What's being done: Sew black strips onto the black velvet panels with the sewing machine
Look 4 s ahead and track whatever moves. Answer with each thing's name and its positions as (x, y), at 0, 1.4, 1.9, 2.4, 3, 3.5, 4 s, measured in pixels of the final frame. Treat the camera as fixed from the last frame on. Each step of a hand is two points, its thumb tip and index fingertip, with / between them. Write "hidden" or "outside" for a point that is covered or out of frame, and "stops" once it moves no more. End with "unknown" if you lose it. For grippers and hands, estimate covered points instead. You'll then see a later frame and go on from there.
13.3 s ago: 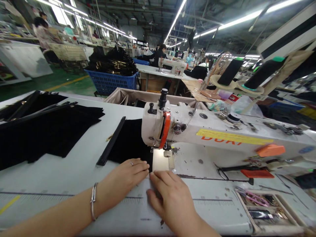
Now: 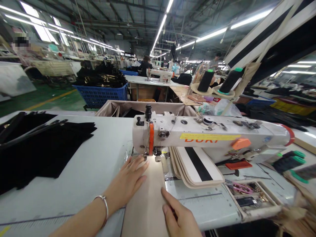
beige rounded panel: (147, 197) (144, 202) (146, 206) (143, 209) (158, 219) (159, 215) (157, 212)
black velvet panel with zipper strip: hidden (25, 157) (79, 203) (98, 206) (123, 210) (127, 207) (125, 206)
left hand: (143, 175)/(149, 164) (42, 163)/(53, 157) (109, 158)/(107, 150) unknown
right hand: (165, 204)/(163, 190) (148, 182)/(143, 168) (146, 180)/(143, 166) (147, 179)/(143, 166) (147, 177)/(144, 165) (147, 177)/(145, 163) (147, 178)/(144, 165)

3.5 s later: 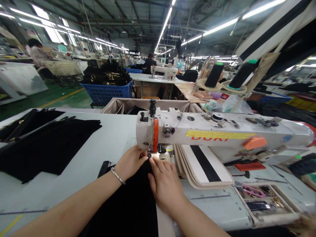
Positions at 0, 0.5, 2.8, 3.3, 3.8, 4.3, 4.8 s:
beige rounded panel: (163, 214) (161, 211) (160, 192) (160, 184) (159, 181) (158, 167) (158, 160)
black velvet panel with zipper strip: (131, 204) (129, 202) (122, 187) (122, 178) (121, 174) (125, 156) (126, 144)
left hand: (146, 155)/(146, 157) (143, 173)/(149, 163) (144, 200)/(158, 186) (132, 225)/(149, 222) (137, 218)/(150, 219) (140, 188)/(151, 189) (142, 167)/(151, 168)
right hand: (151, 175)/(149, 160) (152, 176)/(148, 163) (155, 233)/(148, 231) (156, 232)/(148, 219) (156, 226)/(148, 213) (155, 203)/(148, 189) (154, 183)/(150, 170)

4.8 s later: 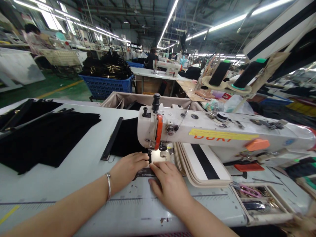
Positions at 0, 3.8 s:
beige rounded panel: (158, 157) (135, 115)
black velvet panel with zipper strip: (126, 140) (114, 115)
left hand: (141, 163)/(151, 164) (127, 134)/(122, 129)
right hand: (153, 180)/(150, 166) (137, 186)/(135, 173)

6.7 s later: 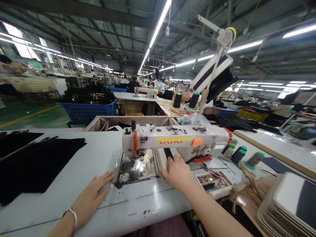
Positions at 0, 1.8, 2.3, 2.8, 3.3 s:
beige panel with black stripe: (171, 158) (132, 208) (134, 201) (133, 199) (132, 194)
left hand: (110, 187)/(114, 176) (130, 179)/(134, 174) (134, 181)/(138, 171) (133, 178)/(138, 169) (75, 164)/(77, 161)

